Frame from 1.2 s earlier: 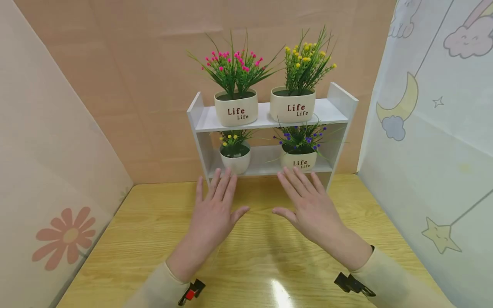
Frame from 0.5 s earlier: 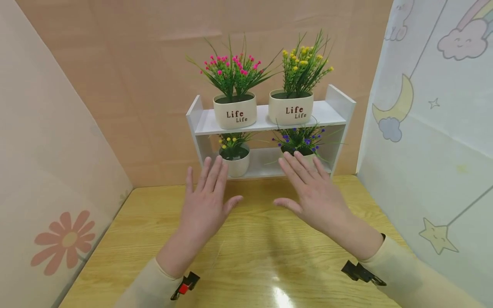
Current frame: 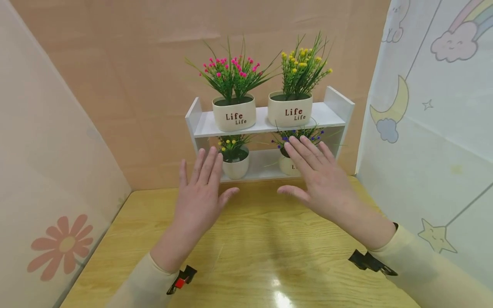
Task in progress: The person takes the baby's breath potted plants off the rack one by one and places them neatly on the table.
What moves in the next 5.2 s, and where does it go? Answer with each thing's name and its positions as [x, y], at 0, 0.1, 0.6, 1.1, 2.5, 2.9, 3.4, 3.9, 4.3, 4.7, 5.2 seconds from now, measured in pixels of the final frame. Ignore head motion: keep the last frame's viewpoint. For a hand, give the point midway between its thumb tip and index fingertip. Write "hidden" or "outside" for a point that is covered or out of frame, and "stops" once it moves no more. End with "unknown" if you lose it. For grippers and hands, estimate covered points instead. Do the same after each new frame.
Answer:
left hand: [231, 173] [230, 171] [226, 156] [224, 144] stops
right hand: [288, 166] [289, 163] [298, 144] [308, 125] [317, 94] [313, 91] [302, 96] [301, 99] [301, 99] [301, 102] [304, 97]

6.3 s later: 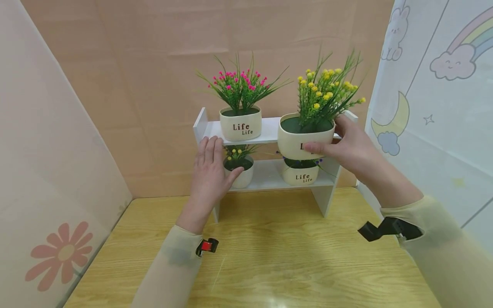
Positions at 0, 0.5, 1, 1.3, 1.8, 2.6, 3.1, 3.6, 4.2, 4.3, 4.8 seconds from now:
yellow baby's breath in oval cream Life pot: [307, 127] [309, 149] [312, 168] [314, 179] [314, 192] [314, 211] [316, 218] [320, 222] [328, 223] [328, 223] [332, 223]
right hand: [315, 128] [317, 151] [323, 171] [327, 180] [325, 194] [323, 214] [326, 220] [331, 226] [338, 229] [339, 229] [344, 234]

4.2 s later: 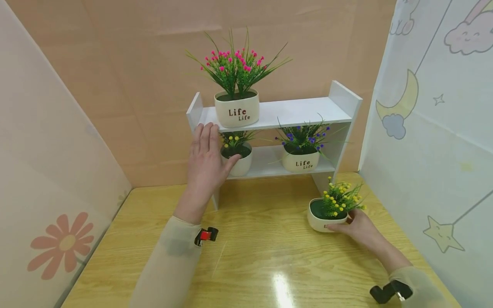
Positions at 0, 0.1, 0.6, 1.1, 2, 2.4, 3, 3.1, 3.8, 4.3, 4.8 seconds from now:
right hand: [339, 216] [340, 217] [345, 221] [345, 220] [349, 215] [360, 206] [371, 192] [373, 190] [355, 157] [323, 133] [295, 111]

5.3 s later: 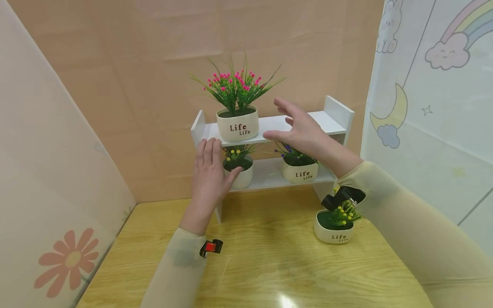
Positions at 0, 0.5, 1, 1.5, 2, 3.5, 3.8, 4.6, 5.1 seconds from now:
right hand: [273, 114] [261, 109] [253, 111] [245, 110] [244, 112] [244, 113] [244, 113] [243, 109] [243, 107]

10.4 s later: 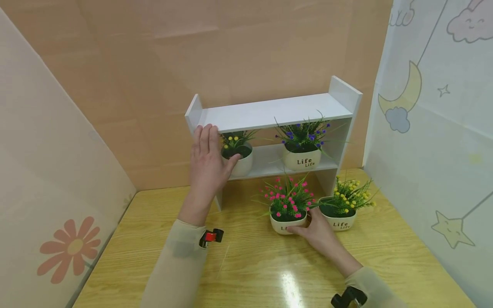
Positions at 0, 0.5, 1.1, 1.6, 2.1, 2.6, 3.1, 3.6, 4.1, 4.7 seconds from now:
right hand: [298, 215] [300, 217] [300, 216] [300, 216] [300, 218] [303, 220] [313, 227] [321, 230] [329, 227] [342, 197]

